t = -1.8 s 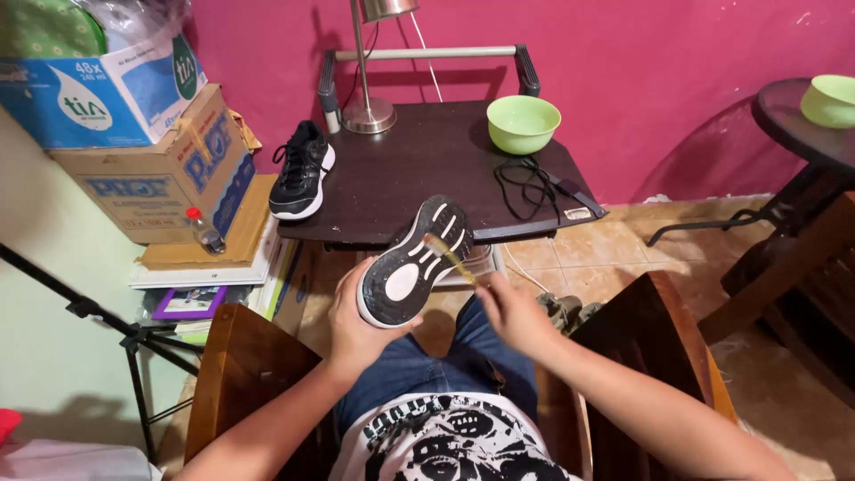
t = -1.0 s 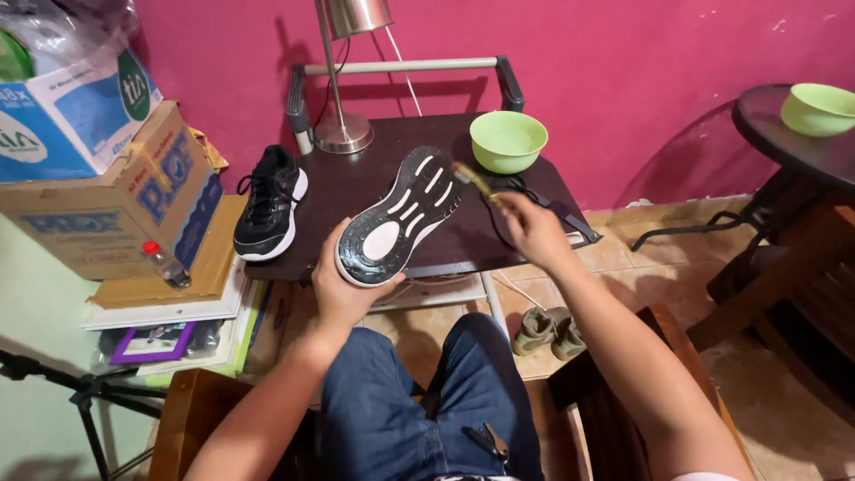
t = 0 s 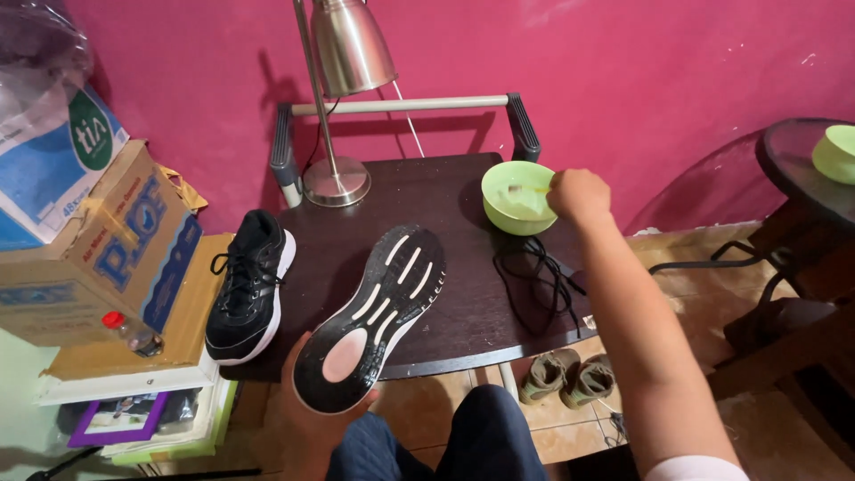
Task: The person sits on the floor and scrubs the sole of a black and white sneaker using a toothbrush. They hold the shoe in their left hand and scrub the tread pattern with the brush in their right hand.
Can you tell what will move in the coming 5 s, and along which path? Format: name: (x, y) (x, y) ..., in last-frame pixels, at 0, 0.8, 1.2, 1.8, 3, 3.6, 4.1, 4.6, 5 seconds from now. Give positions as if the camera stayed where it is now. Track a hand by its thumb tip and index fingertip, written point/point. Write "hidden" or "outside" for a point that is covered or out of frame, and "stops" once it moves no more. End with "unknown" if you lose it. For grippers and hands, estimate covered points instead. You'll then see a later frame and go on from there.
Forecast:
black and white sneaker: (373, 319) (350, 321) (348, 316) (366, 327) (305, 473) (306, 453) (299, 442) (299, 446) (309, 459)
yellow toothbrush: (536, 190) (566, 153) (543, 181) (530, 201) (402, 338) (407, 326) (419, 320) (407, 329) (411, 321)
left hand: (376, 396)/(307, 338) (353, 410)/(280, 352) (349, 417)/(278, 355) (337, 415)/(284, 365) outside outside outside outside outside
right hand: (558, 192)/(556, 189) (579, 189)/(580, 172) (559, 215)/(557, 197) (544, 242)/(545, 224) (463, 377)/(437, 352) (448, 378)/(426, 340) (461, 367)/(437, 334) (462, 376)/(433, 345) (451, 375)/(428, 342)

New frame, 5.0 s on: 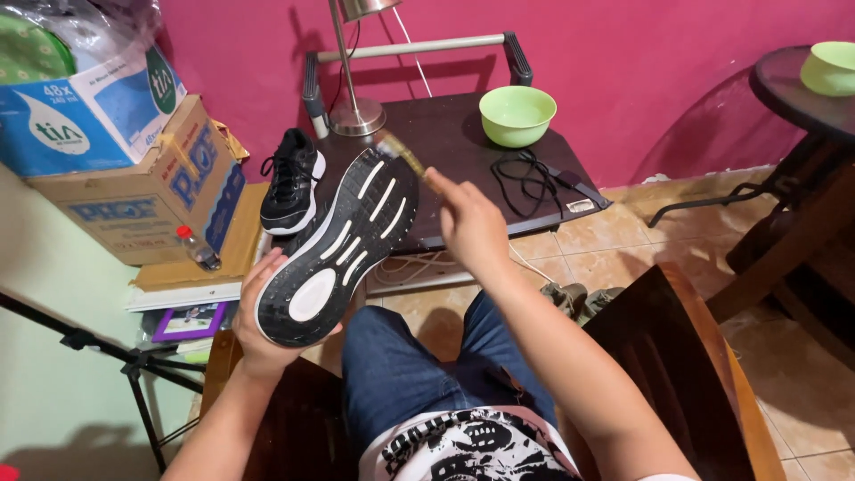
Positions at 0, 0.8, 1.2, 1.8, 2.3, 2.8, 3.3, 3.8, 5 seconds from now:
black and white sneaker: (338, 249) (325, 244) (326, 245) (337, 248) (321, 238) (320, 238) (325, 238) (334, 245) (360, 267)
yellow toothbrush: (413, 162) (412, 172) (415, 171) (395, 161) (381, 166) (387, 182) (381, 165) (376, 175) (415, 205)
left hand: (347, 330)/(273, 269) (335, 324)/(257, 266) (338, 325)/(261, 265) (334, 323)/(271, 268) (328, 317)/(254, 263) (331, 317)/(258, 262) (334, 311)/(261, 260) (340, 314)/(271, 260) (355, 342)/(301, 272)
right hand: (446, 209)/(426, 178) (450, 211)/(428, 181) (448, 207)/(429, 178) (436, 205)/(415, 175) (425, 209)/(404, 178) (428, 216)/(408, 186) (418, 209)/(394, 177) (417, 214)/(396, 184) (444, 251)/(429, 223)

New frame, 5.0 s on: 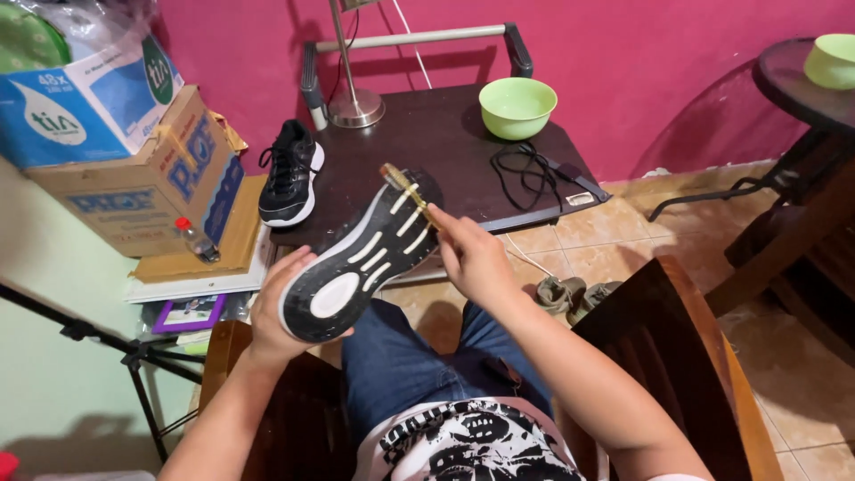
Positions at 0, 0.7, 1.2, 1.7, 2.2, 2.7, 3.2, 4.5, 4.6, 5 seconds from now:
black and white sneaker: (359, 258) (372, 264) (361, 254) (349, 245) (336, 239) (349, 244) (343, 241) (335, 241) (345, 241) (347, 244)
yellow toothbrush: (415, 196) (424, 233) (408, 215) (402, 223) (394, 224) (385, 227) (396, 233) (393, 229) (409, 206) (392, 208)
left hand: (355, 332)/(300, 262) (363, 329)/(319, 262) (361, 321)/(311, 258) (353, 312)/(298, 252) (340, 306)/(283, 249) (351, 309)/(297, 248) (347, 307)/(289, 247) (343, 307)/(284, 249) (349, 311)/(292, 250) (351, 307)/(293, 250)
right hand: (444, 242)/(429, 214) (445, 273)/(433, 245) (429, 259)/(418, 233) (426, 259)/(413, 232) (421, 260)/(406, 232) (414, 265)/(399, 240) (418, 268)/(406, 242) (419, 269)/(405, 241) (424, 255)/(413, 225) (411, 252)/(397, 224)

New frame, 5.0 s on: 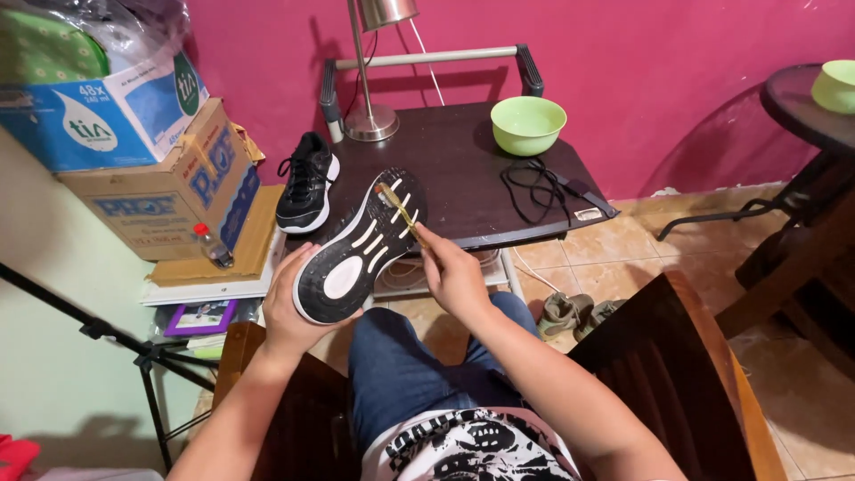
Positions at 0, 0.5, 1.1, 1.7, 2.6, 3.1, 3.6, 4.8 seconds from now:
black and white sneaker: (361, 249) (365, 246) (363, 246) (368, 245) (395, 275) (405, 283) (433, 283) (430, 283)
yellow toothbrush: (405, 215) (375, 244) (420, 225) (381, 262) (543, 238) (534, 259) (507, 251) (480, 265)
left hand: (363, 309)/(310, 253) (368, 311)/(315, 254) (364, 311)/(311, 253) (368, 310)/(317, 252) (393, 345)/(360, 281) (399, 353)/(357, 284) (425, 352)/(381, 284) (423, 348)/(384, 284)
right hand: (422, 258)/(409, 231) (419, 277)/(399, 252) (442, 261)/(430, 234) (417, 293)/(400, 266) (570, 270)/(559, 254) (556, 278)/(550, 269) (528, 292)/(517, 267) (512, 305)/(499, 280)

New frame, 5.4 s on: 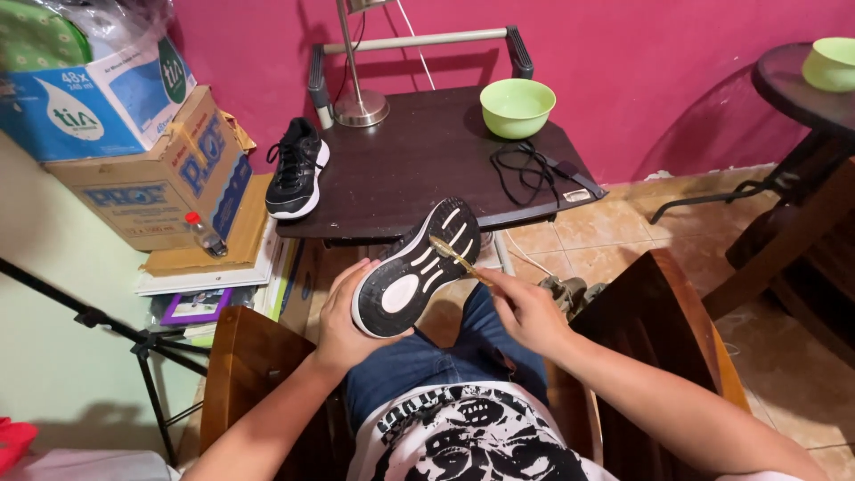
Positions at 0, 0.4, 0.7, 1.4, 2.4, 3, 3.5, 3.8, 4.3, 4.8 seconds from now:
yellow toothbrush: (461, 261) (471, 250) (467, 257) (464, 253) (458, 266) (472, 253) (457, 270) (460, 265) (467, 255) (484, 247)
right hand: (496, 295)/(479, 273) (499, 289)/(484, 265) (499, 291)/(483, 267) (498, 290)/(482, 267) (493, 296)/(477, 273) (500, 287)/(486, 265) (488, 301)/(474, 278) (489, 300)/(478, 276) (490, 295)/(482, 267) (501, 286)/(492, 254)

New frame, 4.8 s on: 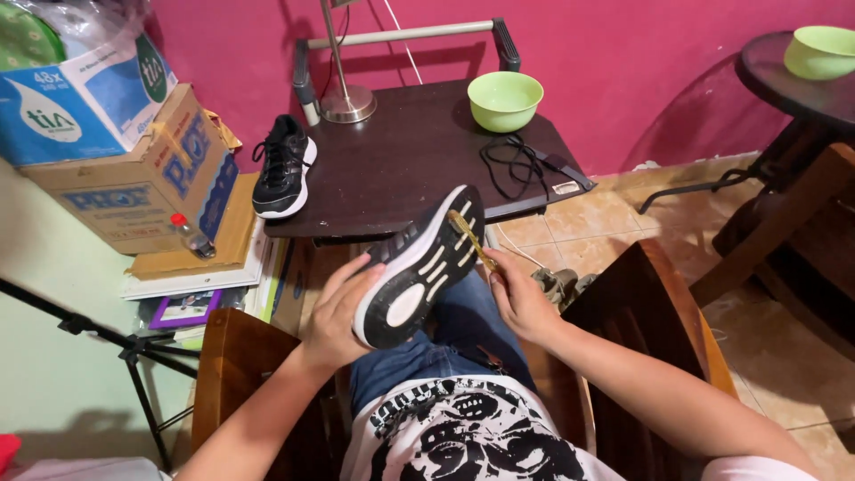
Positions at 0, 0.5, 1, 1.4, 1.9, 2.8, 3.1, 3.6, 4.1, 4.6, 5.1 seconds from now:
yellow toothbrush: (476, 242) (477, 242) (479, 235) (489, 223) (492, 216) (441, 264) (434, 269) (448, 251) (442, 258) (431, 272) (432, 274)
left hand: (410, 323)/(377, 269) (419, 312)/(392, 267) (404, 323)/(368, 267) (399, 327)/(352, 269) (407, 340)/(360, 273) (414, 322)/(369, 261) (423, 319)/(375, 260) (420, 313)/(371, 257) (422, 314)/(373, 258) (421, 313)/(371, 257) (426, 319)/(381, 261)
right hand: (494, 280)/(484, 249) (494, 283)/(488, 251) (497, 278)/(489, 246) (504, 268)/(496, 237) (511, 260)/(498, 229) (478, 299)/(458, 271) (470, 305)/(451, 279) (471, 295)/(452, 271) (471, 300)/(449, 275) (469, 308)/(448, 284) (469, 309)/(451, 282)

